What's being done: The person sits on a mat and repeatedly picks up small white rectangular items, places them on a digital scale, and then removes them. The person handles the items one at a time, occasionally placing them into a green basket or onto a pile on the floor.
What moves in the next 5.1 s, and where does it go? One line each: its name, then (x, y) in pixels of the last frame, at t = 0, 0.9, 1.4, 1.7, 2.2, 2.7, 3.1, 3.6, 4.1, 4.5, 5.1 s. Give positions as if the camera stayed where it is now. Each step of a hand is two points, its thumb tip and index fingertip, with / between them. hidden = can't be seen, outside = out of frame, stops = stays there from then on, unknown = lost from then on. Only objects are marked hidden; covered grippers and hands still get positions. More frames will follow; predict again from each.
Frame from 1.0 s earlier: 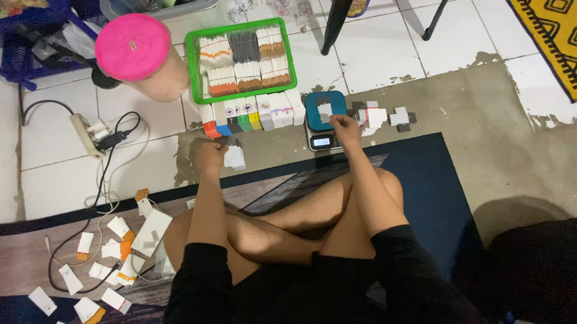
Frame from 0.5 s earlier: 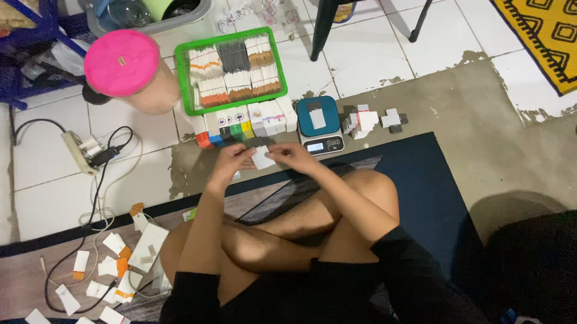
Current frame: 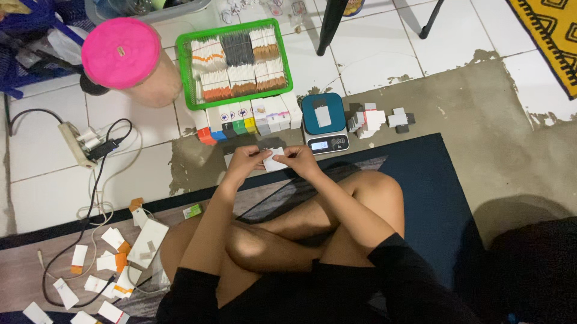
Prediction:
bunch of white cards with dark grey ends: (273, 157) (276, 157) (274, 157) (273, 155) (263, 142) (265, 141) (265, 135) (264, 136) (237, 143) (241, 143) (255, 137)
left hand: (269, 153)/(265, 157) (272, 150)/(266, 156) (272, 148)/(269, 152) (268, 150)/(264, 157) (259, 133)/(256, 145) (263, 134)/(259, 145) (267, 139)/(261, 150) (267, 142)/(259, 151) (240, 138)/(234, 133) (241, 139)/(228, 126) (261, 143)/(256, 144)
right hand: (273, 156)/(279, 160) (281, 151)/(281, 145) (284, 146)/(279, 150) (278, 149)/(277, 148) (327, 106)/(332, 102) (321, 95)/(322, 90) (268, 138)/(269, 134) (268, 137)/(271, 136) (321, 102)/(323, 101) (321, 103)/(328, 94) (265, 140)/(266, 136)

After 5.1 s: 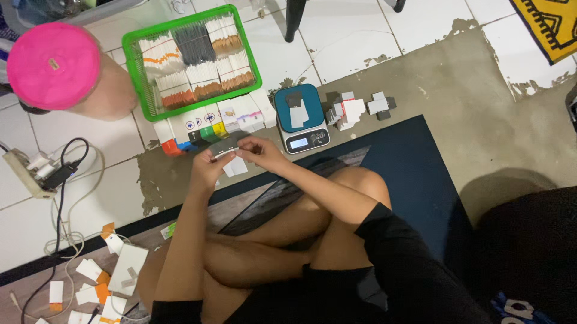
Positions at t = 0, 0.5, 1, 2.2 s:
bunch of white cards with dark grey ends: (226, 148) (228, 150) (236, 155) (187, 169)
left hand: (234, 154)/(228, 156) (240, 153)/(230, 155) (232, 154)/(228, 157) (192, 156)/(190, 157)
right hand: (237, 152)/(238, 146) (240, 151)/(244, 150) (244, 146)/(245, 147) (294, 105)/(299, 95)

